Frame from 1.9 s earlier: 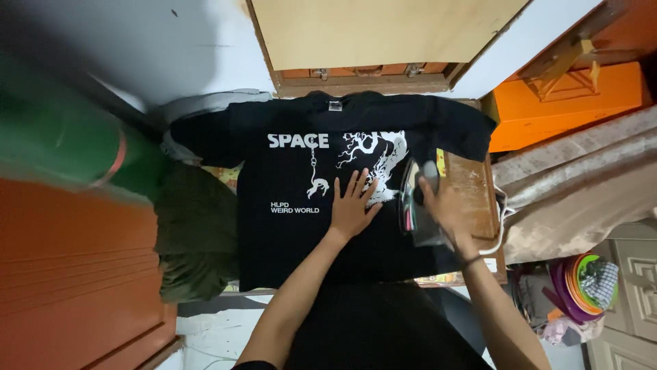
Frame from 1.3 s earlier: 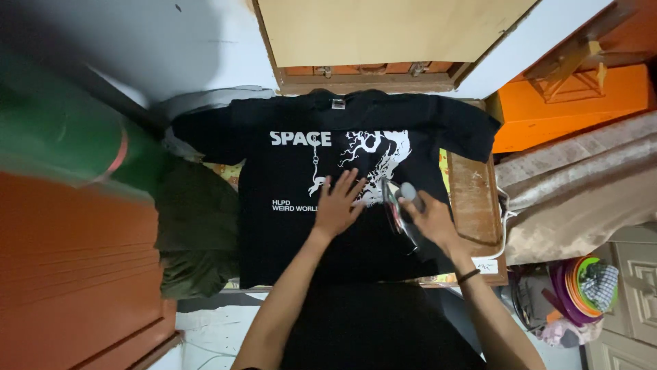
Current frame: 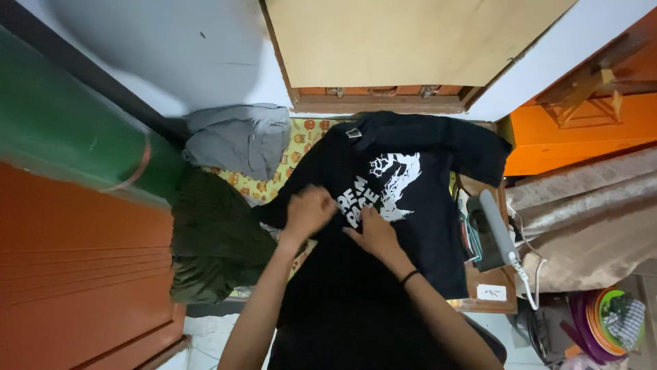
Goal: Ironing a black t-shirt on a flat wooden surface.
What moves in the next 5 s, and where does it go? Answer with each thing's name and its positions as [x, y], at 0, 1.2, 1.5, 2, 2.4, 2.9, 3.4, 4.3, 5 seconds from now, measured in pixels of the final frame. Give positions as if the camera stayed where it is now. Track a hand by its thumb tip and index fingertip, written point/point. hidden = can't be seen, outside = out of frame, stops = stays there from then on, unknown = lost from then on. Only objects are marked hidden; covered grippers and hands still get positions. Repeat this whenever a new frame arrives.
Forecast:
black t-shirt with white print: [380, 200] [371, 226] [354, 224] [359, 129] [351, 260] [348, 199] [348, 204] [349, 197] [354, 202]
left hand: [334, 206]/[330, 201] [344, 192]/[345, 176] [319, 169]/[319, 152] [239, 123]/[236, 97] [164, 277]/[160, 228] [323, 183]/[300, 151] [330, 227]/[304, 189] [274, 124]/[257, 111] [341, 213]/[314, 185]
right hand: [346, 228]/[364, 221] [309, 241]/[302, 230] [396, 285]/[354, 242] [484, 127]/[484, 103] unknown

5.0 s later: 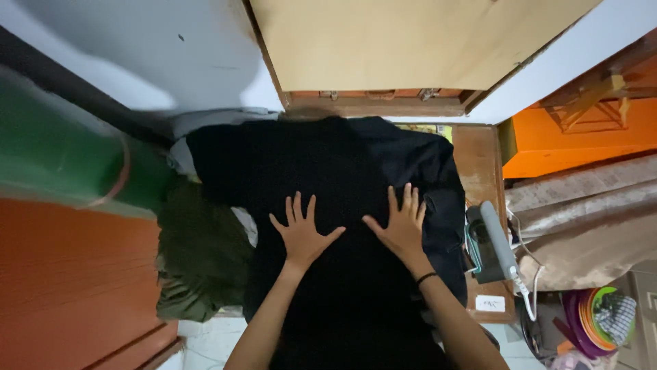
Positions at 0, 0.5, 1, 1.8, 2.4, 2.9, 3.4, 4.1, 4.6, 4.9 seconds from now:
gray clothes iron with white cord: [490, 243] [490, 243] [490, 243] [490, 243] [490, 243] [498, 241] [405, 209] [381, 209] [381, 209] [388, 203]
left hand: [340, 224]/[312, 195] [346, 181]/[325, 130] [347, 155]/[337, 138] [355, 158]/[338, 135] [389, 176]/[382, 141] [385, 212]/[373, 183] [338, 201]/[332, 183] [338, 201]/[330, 184] [340, 194]/[332, 180] [359, 171]/[355, 150]
right hand: [370, 213]/[395, 185] [404, 148]/[421, 125] [394, 129]/[400, 121] [371, 153]/[382, 141] [412, 159]/[430, 142] [494, 223]/[506, 225] [408, 184]/[411, 194] [507, 176]/[518, 174] [405, 169]/[417, 178] [383, 179]/[400, 178]

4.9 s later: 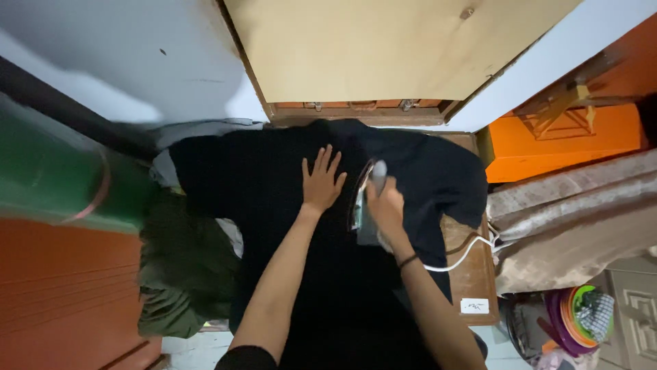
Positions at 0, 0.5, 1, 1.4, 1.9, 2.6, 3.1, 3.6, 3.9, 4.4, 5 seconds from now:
gray clothes iron with white cord: [372, 206] [385, 174] [401, 183] [411, 182] [403, 190] [404, 180] [409, 178] [398, 190] [390, 188] [384, 179] [385, 181]
right hand: [366, 182]/[383, 181] [380, 147]/[395, 151] [396, 158]/[414, 163] [410, 154]/[428, 160] [401, 164]/[417, 170] [398, 153]/[416, 157] [410, 150]/[426, 156] [392, 162]/[409, 167] [381, 163]/[398, 167] [376, 154]/[393, 158] [377, 155]/[395, 156]

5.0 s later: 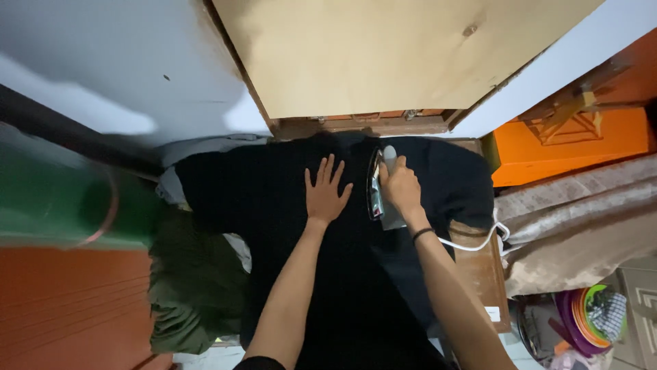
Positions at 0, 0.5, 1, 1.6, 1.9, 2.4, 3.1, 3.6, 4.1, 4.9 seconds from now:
gray clothes iron with white cord: [389, 189] [393, 187] [394, 189] [403, 191] [410, 196] [411, 189] [396, 202] [387, 201] [385, 189] [385, 193]
left hand: [350, 185]/[341, 161] [350, 184]/[341, 162] [349, 185]/[340, 162] [347, 186]/[339, 162] [348, 186]/[339, 162] [350, 187]/[338, 162] [339, 202]/[328, 181] stops
right hand: [381, 163]/[398, 164] [384, 164]/[401, 167] [386, 167]/[404, 168] [395, 167]/[413, 170] [403, 168]/[420, 172] [412, 158]/[430, 165] [389, 177]/[406, 180] [377, 177]/[393, 178] [375, 162]/[392, 163] [376, 170]/[394, 170]

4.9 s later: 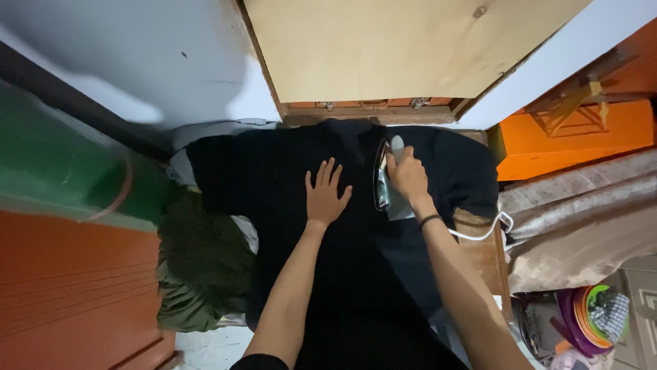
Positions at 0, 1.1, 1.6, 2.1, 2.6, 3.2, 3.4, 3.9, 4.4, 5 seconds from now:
gray clothes iron with white cord: [395, 179] [414, 183] [415, 173] [380, 204] [431, 198] [419, 172] [409, 180] [392, 172] [415, 185] [416, 201]
right hand: [387, 155]/[405, 157] [408, 155]/[425, 157] [409, 148]/[426, 152] [373, 180]/[390, 182] [426, 174]/[445, 178] [421, 143]/[437, 150] [404, 154]/[419, 157] [386, 146]/[403, 149] [406, 161]/[424, 161] [412, 174]/[429, 178]

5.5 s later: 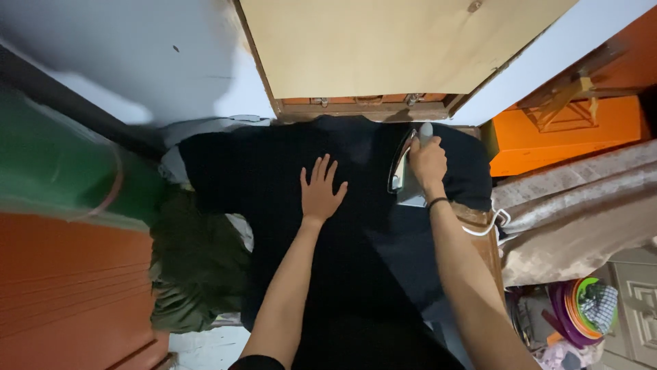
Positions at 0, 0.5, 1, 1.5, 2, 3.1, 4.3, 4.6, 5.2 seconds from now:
gray clothes iron with white cord: [414, 166] [388, 177] [419, 169] [381, 204] [373, 176] [414, 184] [320, 183] [303, 186] [278, 178]
left hand: [344, 184]/[333, 163] [344, 186]/[333, 164] [346, 185]/[334, 163] [341, 182]/[333, 163] [336, 180]/[330, 160] [351, 188]/[330, 159] [274, 170]/[263, 139] [270, 166]/[258, 139] [253, 160]/[254, 138]
right hand: [412, 139]/[430, 145] [379, 153]/[396, 155] [414, 143]/[433, 147] [373, 180]/[390, 179] [364, 152]/[381, 151] [410, 159]/[427, 162] [299, 160]/[315, 164] [282, 159]/[300, 161] [259, 151]/[276, 155]

